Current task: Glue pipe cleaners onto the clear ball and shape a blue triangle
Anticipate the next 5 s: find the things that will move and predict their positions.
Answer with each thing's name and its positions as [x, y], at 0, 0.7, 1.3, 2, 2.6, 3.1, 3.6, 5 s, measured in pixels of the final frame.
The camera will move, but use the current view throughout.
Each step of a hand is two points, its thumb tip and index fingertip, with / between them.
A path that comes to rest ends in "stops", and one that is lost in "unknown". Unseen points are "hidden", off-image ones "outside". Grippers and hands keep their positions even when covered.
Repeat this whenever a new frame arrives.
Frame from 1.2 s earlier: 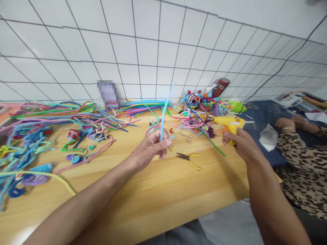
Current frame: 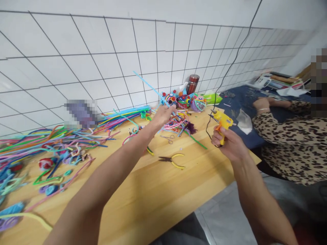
light blue pipe cleaner: [155, 91] [136, 128] [131, 149] [136, 149] [135, 149] [123, 147] [102, 161] [107, 162]
yellow hot glue gun: [223, 121] [200, 130] [195, 117] [186, 104] [189, 108] [190, 120] [162, 153] [157, 160]
left hand: [175, 106]/[176, 114] [162, 150]/[161, 153] [144, 175]/[145, 180] [144, 177]/[147, 184] [145, 178]/[148, 182] [141, 175]/[144, 174] [128, 166]/[133, 168] [133, 169]/[136, 170]
right hand: [218, 127]/[216, 129] [190, 138]/[193, 138] [188, 117]/[190, 120] [181, 105]/[183, 108] [184, 106]/[185, 110] [183, 126]/[184, 129] [156, 163]/[156, 161] [155, 164]/[155, 166]

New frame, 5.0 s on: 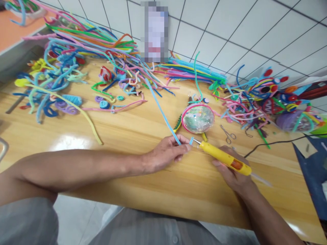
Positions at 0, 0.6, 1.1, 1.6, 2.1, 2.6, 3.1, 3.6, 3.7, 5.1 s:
light blue pipe cleaner: [164, 116] [163, 116] [163, 115] [163, 115] [163, 115] [163, 115] [166, 118] [169, 118] [178, 122] [226, 148]
yellow hot glue gun: [225, 158] [226, 159] [225, 158] [224, 158] [224, 158] [240, 160] outside [318, 166] [318, 174] [318, 174]
left hand: [194, 148]/[188, 146] [195, 148]/[188, 147] [194, 148]/[188, 147] [194, 148]/[188, 147] [193, 147]/[187, 146] [194, 148]/[188, 147] [197, 153]/[188, 151] [202, 161]/[192, 158] [207, 170]/[194, 166] [210, 175]/[196, 172]
right hand: [214, 157]/[216, 162] [213, 157]/[218, 163] [214, 157]/[218, 164] [213, 157]/[218, 164] [213, 158]/[218, 164] [222, 158]/[223, 162] [309, 154]/[300, 159] [293, 165]/[308, 182] [297, 173]/[305, 180] [208, 156]/[205, 155]

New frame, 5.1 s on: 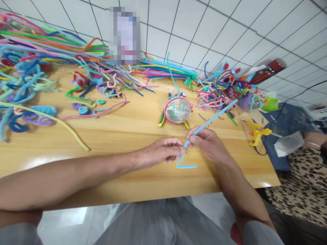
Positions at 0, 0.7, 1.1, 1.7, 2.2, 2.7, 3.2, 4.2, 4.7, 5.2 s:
light blue pipe cleaner: [201, 128] [202, 129] [211, 134] [210, 132] [210, 133] [207, 134] [204, 134] [205, 136] [206, 136] [206, 132]
left hand: [191, 151]/[182, 154] [185, 151]/[179, 153] [184, 141]/[178, 144] [189, 144]/[184, 149] [191, 145]/[179, 145] [189, 146]/[179, 146] [188, 146]/[179, 145] [189, 147]/[178, 147] [188, 146]/[179, 145] [182, 133]/[181, 141]
right hand: [188, 137]/[188, 138] [186, 138]/[185, 139] [189, 137]/[189, 138] [193, 135]/[193, 134] [196, 136]/[194, 134] [196, 134]/[191, 136] [194, 134]/[193, 136] [192, 136]/[192, 136] [191, 136]/[190, 136] [193, 131]/[192, 132]

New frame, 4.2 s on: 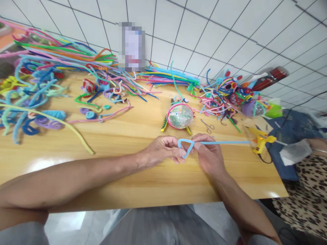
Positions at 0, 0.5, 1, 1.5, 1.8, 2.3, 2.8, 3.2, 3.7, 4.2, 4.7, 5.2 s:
left hand: [191, 154]/[181, 153] [190, 153]/[182, 151] [184, 139]/[183, 147] [187, 143]/[182, 150] [189, 147]/[183, 154] [188, 150]/[182, 155] [188, 151]/[183, 155] [187, 149]/[184, 153] [186, 148]/[181, 150] [186, 146]/[187, 143] [185, 144]/[186, 142] [191, 160]/[190, 154]
right hand: [194, 143]/[194, 143] [193, 142]/[193, 143] [195, 138]/[194, 138] [194, 139]/[193, 138] [190, 144]/[188, 143] [188, 145]/[187, 146] [190, 146]/[188, 148] [190, 148]/[188, 148] [194, 144]/[190, 143] [194, 140]/[194, 140] [194, 141]/[195, 140] [191, 144]/[190, 143]

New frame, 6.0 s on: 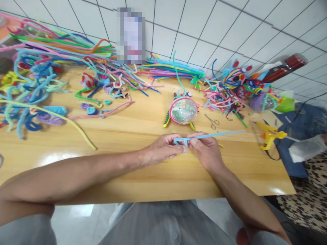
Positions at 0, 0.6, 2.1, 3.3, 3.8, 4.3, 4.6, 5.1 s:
light blue pipe cleaner: [202, 137] [203, 139] [200, 131] [195, 127] [194, 125] [193, 126] stops
left hand: [192, 150]/[183, 148] [191, 148]/[182, 149] [183, 145]/[181, 145] stops
right hand: [189, 140]/[188, 138] [183, 141]/[186, 139] [185, 143]/[186, 136] [188, 142]/[188, 131] stops

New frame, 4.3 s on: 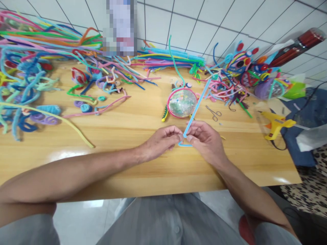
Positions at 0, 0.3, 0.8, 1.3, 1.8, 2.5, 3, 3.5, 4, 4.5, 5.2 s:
light blue pipe cleaner: [193, 118] [192, 119] [191, 119] [191, 120] [194, 123] [195, 129] [197, 137] [195, 131] [198, 151] [180, 156] [181, 148]
left hand: [183, 138]/[181, 139] [184, 137]/[181, 140] [184, 139]/[180, 141] [184, 138]/[179, 141] [183, 139]/[179, 141] [181, 138]/[178, 140] [181, 139]/[178, 141] [183, 140]/[179, 141] [192, 140]/[178, 143] [186, 146]/[181, 145] [185, 137]/[182, 139]
right hand: [185, 137]/[188, 126] [184, 137]/[187, 126] [184, 137]/[187, 126] [183, 138]/[185, 126] [186, 138]/[182, 133] [185, 137]/[184, 134] [185, 138]/[185, 130] [186, 138]/[183, 136] [185, 139]/[185, 142] [187, 140]/[183, 139] [186, 137]/[187, 134]

